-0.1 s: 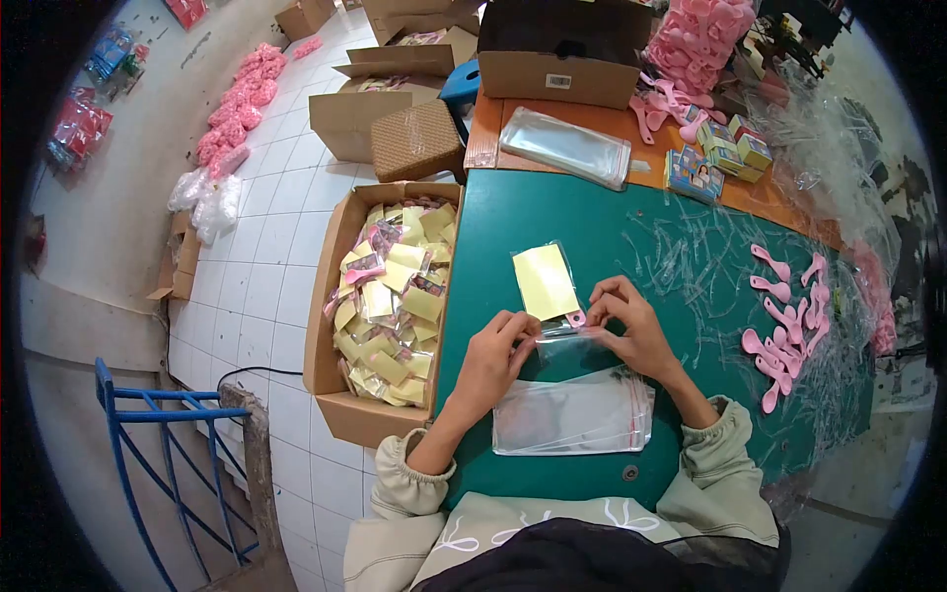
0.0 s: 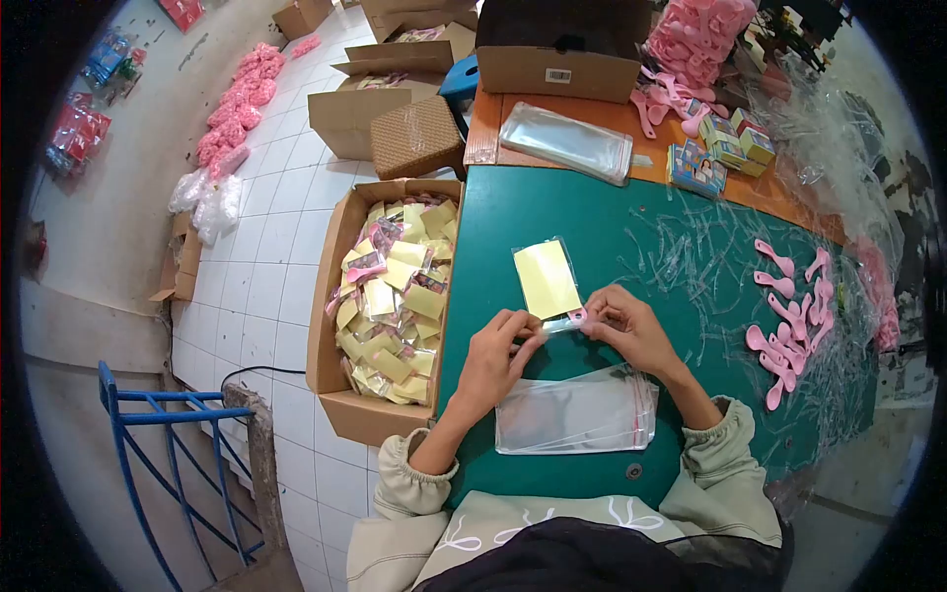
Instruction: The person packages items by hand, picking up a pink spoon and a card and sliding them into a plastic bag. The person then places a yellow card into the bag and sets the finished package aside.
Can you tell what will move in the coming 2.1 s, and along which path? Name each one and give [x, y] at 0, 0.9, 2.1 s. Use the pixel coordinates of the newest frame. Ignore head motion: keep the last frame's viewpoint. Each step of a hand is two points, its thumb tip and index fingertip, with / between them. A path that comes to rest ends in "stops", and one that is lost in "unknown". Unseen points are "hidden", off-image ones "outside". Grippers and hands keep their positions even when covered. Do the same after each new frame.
left hand: [541, 340]/[533, 330] [536, 332]/[526, 312] [384, 332]/[372, 306]
right hand: [586, 328]/[591, 322] [574, 311]/[576, 296] [803, 300]/[794, 289]

